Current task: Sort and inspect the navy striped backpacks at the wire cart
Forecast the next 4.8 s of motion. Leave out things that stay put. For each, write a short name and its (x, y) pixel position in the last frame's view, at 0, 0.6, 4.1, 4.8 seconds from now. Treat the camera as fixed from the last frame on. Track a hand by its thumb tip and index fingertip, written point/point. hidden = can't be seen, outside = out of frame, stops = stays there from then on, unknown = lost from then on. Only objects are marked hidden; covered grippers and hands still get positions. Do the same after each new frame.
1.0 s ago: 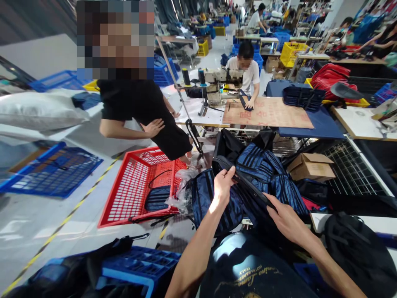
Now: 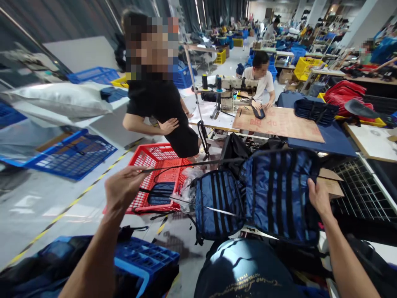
navy striped backpack: (282, 195) (196, 203) (234, 194) (234, 194)
navy striped backpack: hidden hidden (284, 207) (299, 211)
left hand: (151, 167)/(147, 168) (158, 200)/(149, 192) (252, 185)/(260, 181) (296, 193)/(305, 189)
right hand: (310, 176)/(308, 184) (234, 199)/(237, 196) unknown

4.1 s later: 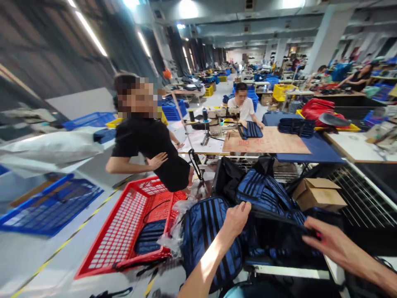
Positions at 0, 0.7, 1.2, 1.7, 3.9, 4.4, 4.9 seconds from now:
navy striped backpack: (279, 236) (289, 241) (323, 223) (294, 217) (298, 206) (289, 218) (251, 208)
left hand: (243, 213)/(251, 207) (284, 218)/(291, 213) (265, 249)/(260, 242) (235, 191)/(243, 189) (251, 196)/(248, 196) (252, 194)/(252, 189) (267, 209)/(263, 208)

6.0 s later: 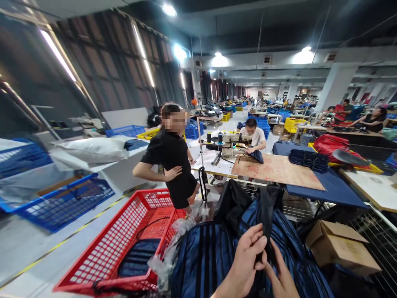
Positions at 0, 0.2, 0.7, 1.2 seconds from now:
navy striped backpack: (267, 228) (267, 231) (302, 279) (212, 259)
left hand: (269, 237)/(268, 229) (279, 251)/(274, 236) (180, 233)/(178, 238) (103, 235)/(100, 239)
right hand: (263, 259)/(263, 238) (265, 258)/(268, 237) (320, 227)/(320, 234) (241, 229)/(243, 230)

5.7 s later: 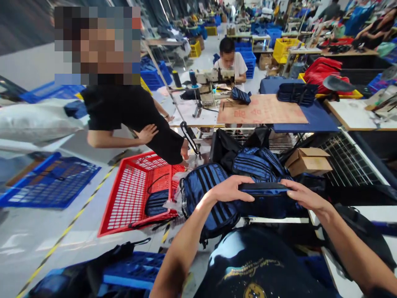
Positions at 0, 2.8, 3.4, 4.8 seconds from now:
navy striped backpack: (265, 197) (284, 175) (266, 194) (252, 185)
left hand: (255, 199)/(254, 193) (230, 161)/(239, 158) (240, 168)/(244, 169) (252, 169)/(252, 172)
right hand: (287, 190)/(282, 194) (323, 179)/(323, 165) (280, 176)/(271, 168) (261, 179)/(256, 172)

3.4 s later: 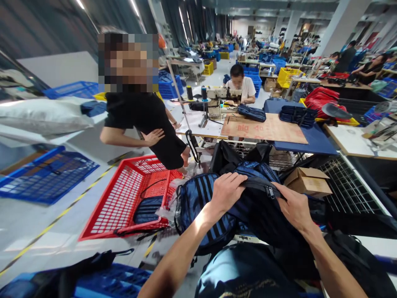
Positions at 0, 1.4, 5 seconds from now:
navy striped backpack: (264, 211) (252, 200) (139, 203)
left hand: (241, 181)/(245, 182) (253, 183)/(252, 186) (40, 297)/(53, 295)
right hand: (279, 193)/(270, 184) (260, 194)/(256, 187) (56, 271)/(60, 272)

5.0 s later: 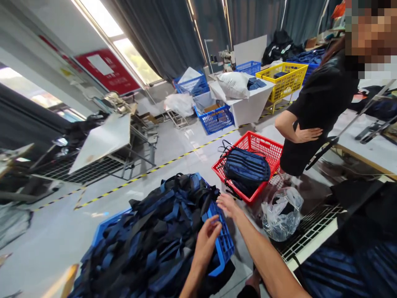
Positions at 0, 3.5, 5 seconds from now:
left hand: (223, 225)/(220, 218) outside unknown

